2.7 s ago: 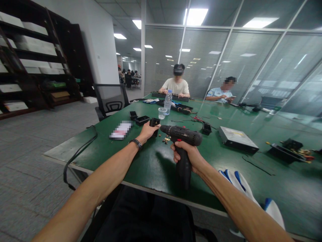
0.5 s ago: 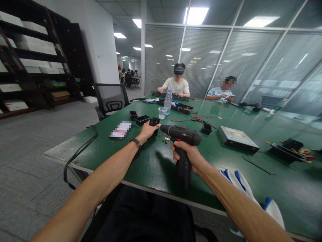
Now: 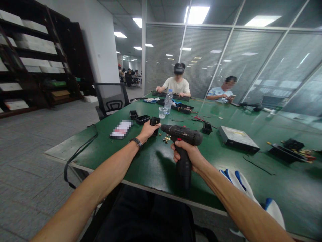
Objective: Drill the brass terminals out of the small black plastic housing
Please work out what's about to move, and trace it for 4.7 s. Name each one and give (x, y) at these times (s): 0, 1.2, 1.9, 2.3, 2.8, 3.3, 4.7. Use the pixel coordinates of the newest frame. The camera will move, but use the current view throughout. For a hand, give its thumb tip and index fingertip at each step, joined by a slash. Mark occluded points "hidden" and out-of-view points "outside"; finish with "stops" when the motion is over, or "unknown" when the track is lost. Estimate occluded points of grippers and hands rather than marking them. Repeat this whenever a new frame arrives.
black cordless drill: (184, 145) (184, 145) (184, 145) (187, 142) (188, 143) (187, 142) (195, 137)
black plastic housing with brass terminals: (155, 124) (155, 124) (156, 125) (154, 124) (154, 123) (153, 123) (149, 122)
left hand: (161, 125)/(158, 124) (161, 125)/(158, 124) (162, 126)/(159, 125) (161, 126)/(158, 123) (161, 125)/(157, 123) (159, 124)/(156, 122) (154, 122)/(150, 119)
right hand: (176, 143)/(176, 148) (176, 143)/(175, 148) (177, 143)/(175, 148) (181, 140)/(178, 146) (180, 141)/(177, 147) (180, 140)/(177, 146) (187, 137)/(186, 139)

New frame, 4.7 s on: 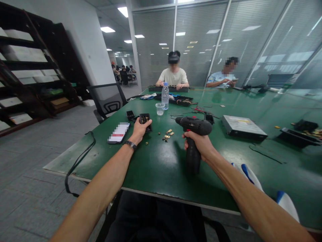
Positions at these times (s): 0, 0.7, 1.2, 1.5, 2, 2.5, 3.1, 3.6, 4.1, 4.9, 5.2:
black cordless drill: (194, 135) (182, 149) (179, 155) (179, 155) (179, 155) (178, 150) (179, 149) (192, 118) (192, 132) (188, 131) (188, 131)
black plastic housing with brass terminals: (145, 122) (148, 123) (148, 122) (148, 122) (150, 122) (152, 124) (152, 126) (151, 126) stops
small brass terminal piece: (147, 143) (147, 143) (147, 143) (144, 143) (160, 130) hidden hidden hidden hidden hidden hidden
left hand: (151, 121)/(146, 118) (152, 121)/(151, 120) (148, 117)/(151, 120) (146, 116)/(150, 119) (153, 120)/(152, 120) (156, 124)/(154, 121) (157, 128)/(156, 123) (155, 127)/(154, 122) (154, 126)/(152, 121) (152, 124)/(150, 120) (150, 125)/(151, 123)
right hand: (185, 135)/(185, 137) (186, 156)/(181, 134) (152, 143)/(148, 141) (145, 145)/(145, 145) (161, 131)/(160, 131) (180, 154)/(180, 142) (188, 158)/(184, 140) (182, 126)/(183, 127) (183, 133)/(184, 141) (180, 133)/(176, 127) (179, 134)/(174, 130)

